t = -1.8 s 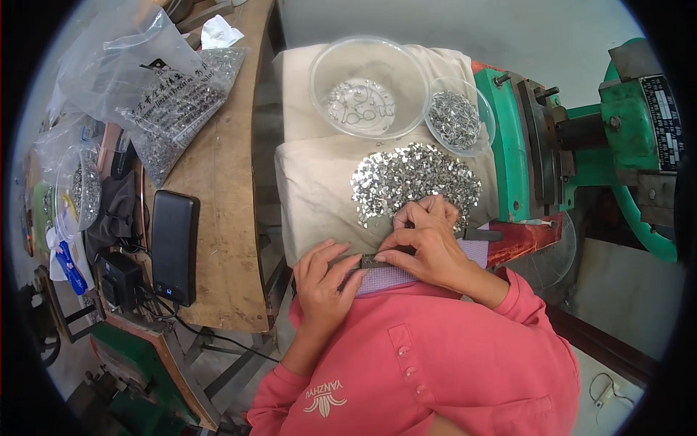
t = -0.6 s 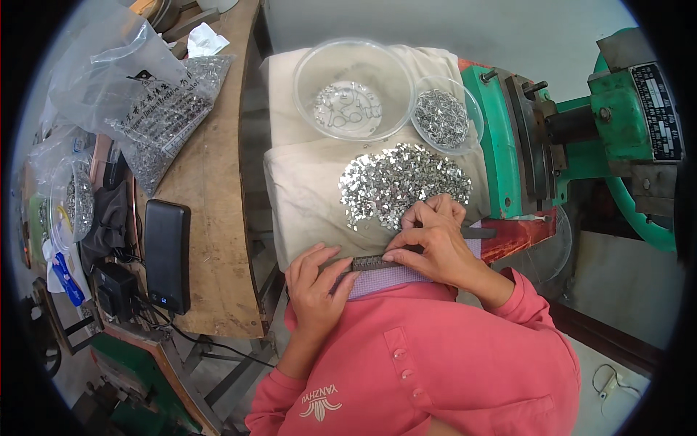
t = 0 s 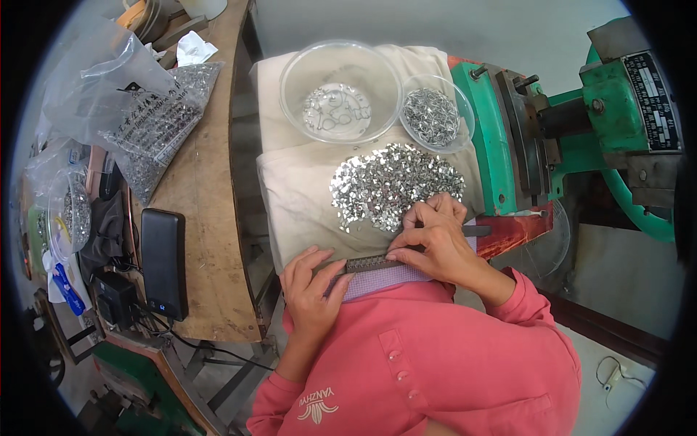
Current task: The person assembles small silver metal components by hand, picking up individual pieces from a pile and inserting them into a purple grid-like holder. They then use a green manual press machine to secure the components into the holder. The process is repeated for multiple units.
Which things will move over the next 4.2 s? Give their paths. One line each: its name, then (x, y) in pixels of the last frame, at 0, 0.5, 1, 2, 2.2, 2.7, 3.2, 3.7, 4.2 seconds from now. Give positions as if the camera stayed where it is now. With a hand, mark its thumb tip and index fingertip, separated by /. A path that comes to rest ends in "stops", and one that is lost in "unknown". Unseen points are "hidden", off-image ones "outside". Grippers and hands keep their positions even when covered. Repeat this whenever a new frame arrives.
right hand: (391, 261)/(396, 250) (397, 260)/(403, 249) (402, 259)/(404, 250) (424, 126)/(429, 121) (436, 127)/(439, 125) (416, 257)/(415, 250) (408, 259)/(407, 250) (474, 246)/(482, 226) (472, 245)/(477, 225)

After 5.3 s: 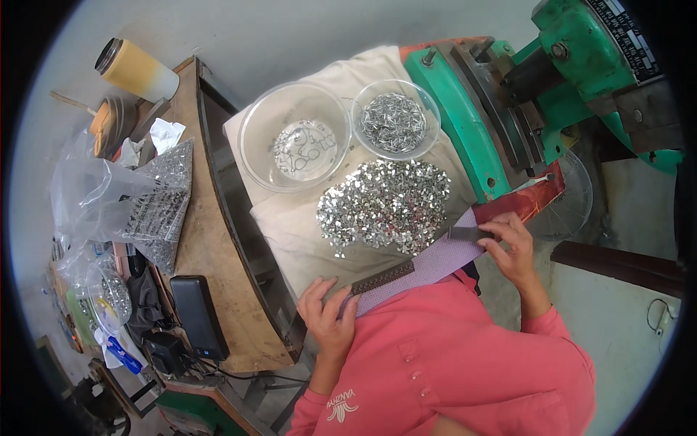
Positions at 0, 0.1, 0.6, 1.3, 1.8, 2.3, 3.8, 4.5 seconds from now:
perforated dark metal jig bar: (378, 279) (379, 278) (368, 284) (374, 284) (378, 295) (424, 246) (504, 141) (513, 134)
flat dark metal cover strip: (472, 233) (459, 245) (369, 280) (381, 276) (394, 284) (493, 254) (546, 156) (564, 138)
left hand: (354, 299)/(347, 288) (354, 298)/(347, 287) (345, 293)/(338, 293) (356, 294)/(345, 292) (358, 304)/(352, 292) (390, 255)/(394, 240) (472, 146)/(506, 127) (498, 158)/(513, 137)
right hand: (478, 246)/(481, 228) (468, 253)/(469, 236) (401, 282)/(396, 267) (409, 276)/(406, 255) (412, 283)/(407, 267) (455, 250)/(460, 235) (504, 166)/(512, 160) (528, 163)/(531, 152)

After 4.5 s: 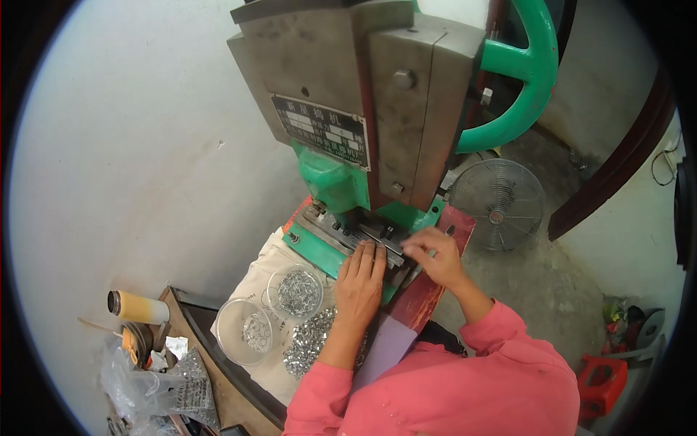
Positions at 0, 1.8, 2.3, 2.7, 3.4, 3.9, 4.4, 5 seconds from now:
perforated dark metal jig bar: (378, 242) (377, 244) (370, 230) (365, 227) (366, 226) (364, 227) (383, 253) (381, 249)
flat dark metal cover strip: (382, 241) (380, 241) (372, 227) (366, 224) (368, 224) (366, 225) (386, 250) (384, 246)
green press handwheel: (492, 59) (483, 33) (511, 22) (497, 12) (508, 8) (484, 9) (479, 37) (481, 56)
left hand: (378, 268)/(379, 245) (395, 270)/(352, 239) (381, 247)/(337, 221) (377, 244)/(334, 218) (380, 240)/(336, 217) (377, 244)/(334, 219) (398, 276)/(358, 245) (403, 271)/(358, 240)
right hand: (405, 251)/(403, 240) (543, 54)/(533, 55) outside outside/(532, 5) outside (547, 54)/(539, 56) outside/(528, 14) (519, 115)/(540, 105)

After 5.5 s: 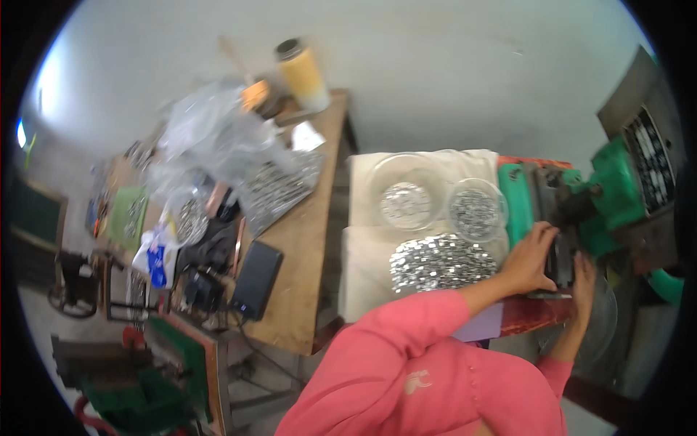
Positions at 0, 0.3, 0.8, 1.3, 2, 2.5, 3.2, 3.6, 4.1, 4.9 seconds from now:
perforated dark metal jig bar: (563, 259) (566, 253) (566, 253) (565, 266) (469, 240) (398, 175) (421, 330) (427, 328) (420, 328) (420, 328)
flat dark metal cover strip: (565, 258) (567, 251) (568, 252) (568, 269) (486, 239) (437, 204) (495, 317) (500, 308) stops
left hand: (548, 287)/(553, 226) (549, 286)/(555, 225) (551, 285)/(556, 226) (545, 285)/(548, 239) (465, 246)/(474, 230) (389, 194)/(392, 182) (412, 333)/(408, 323) (413, 333)/(412, 320) (386, 298)/(386, 290) (397, 304)/(395, 298)
right hand: (578, 253)/(572, 251) (583, 245)/(578, 239) (586, 263)/(586, 261) (567, 296)/(567, 302) (498, 253)/(501, 235) (461, 205)/(463, 197) (491, 326)/(516, 304) (496, 317)/(514, 302) (429, 306)/(430, 299) (426, 320)/(429, 314)

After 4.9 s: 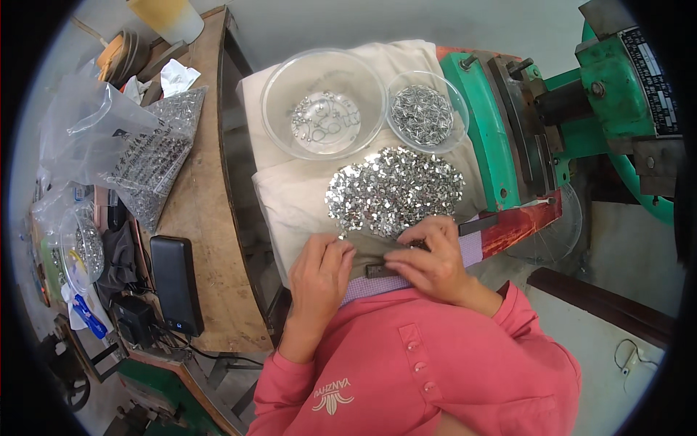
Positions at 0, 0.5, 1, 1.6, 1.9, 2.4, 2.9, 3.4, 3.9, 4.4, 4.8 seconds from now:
left hand: (351, 252)/(346, 246) (371, 277)/(367, 271) (372, 291)/(362, 277) (372, 291)/(362, 281) (376, 284)/(370, 276) (374, 287)/(365, 278) (375, 289)/(366, 273) (375, 291)/(369, 278) (367, 282)/(362, 274) (339, 244)/(335, 236) (336, 247)/(333, 238)
right hand: (393, 263)/(396, 255) (380, 242)/(382, 237) (397, 243)/(395, 237) (378, 241)/(379, 235) (391, 270)/(394, 264) (362, 242)/(357, 235) (390, 281)/(391, 275) (384, 269)/(383, 263) (386, 261)/(389, 256) (375, 247)/(371, 238) (373, 246)/(371, 240)

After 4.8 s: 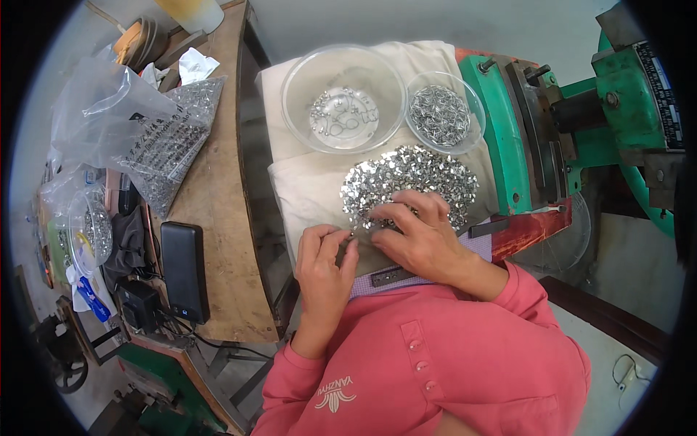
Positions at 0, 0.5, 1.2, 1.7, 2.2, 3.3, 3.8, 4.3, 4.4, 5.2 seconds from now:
perforated dark metal jig bar: (393, 276) (393, 276) (397, 275) (399, 271) (401, 272) hidden (406, 268) stops
left hand: (348, 242)/(345, 233) (373, 275)/(373, 271) (392, 287)/(386, 271) (382, 286)/(378, 272) (387, 282)/(386, 276) (394, 279)/(392, 267) (398, 276)/(396, 268) (386, 286)/(376, 271) (385, 286)/(374, 271) (389, 284)/(383, 272)
right hand: (384, 244)/(383, 237) (390, 246)/(391, 240) (411, 281)/(410, 274) (401, 243)/(400, 238) (401, 250)/(399, 246) (368, 233)/(370, 226) (410, 253)/(410, 249) (416, 246)/(414, 240) (415, 246)/(413, 240) (415, 251)/(411, 247)

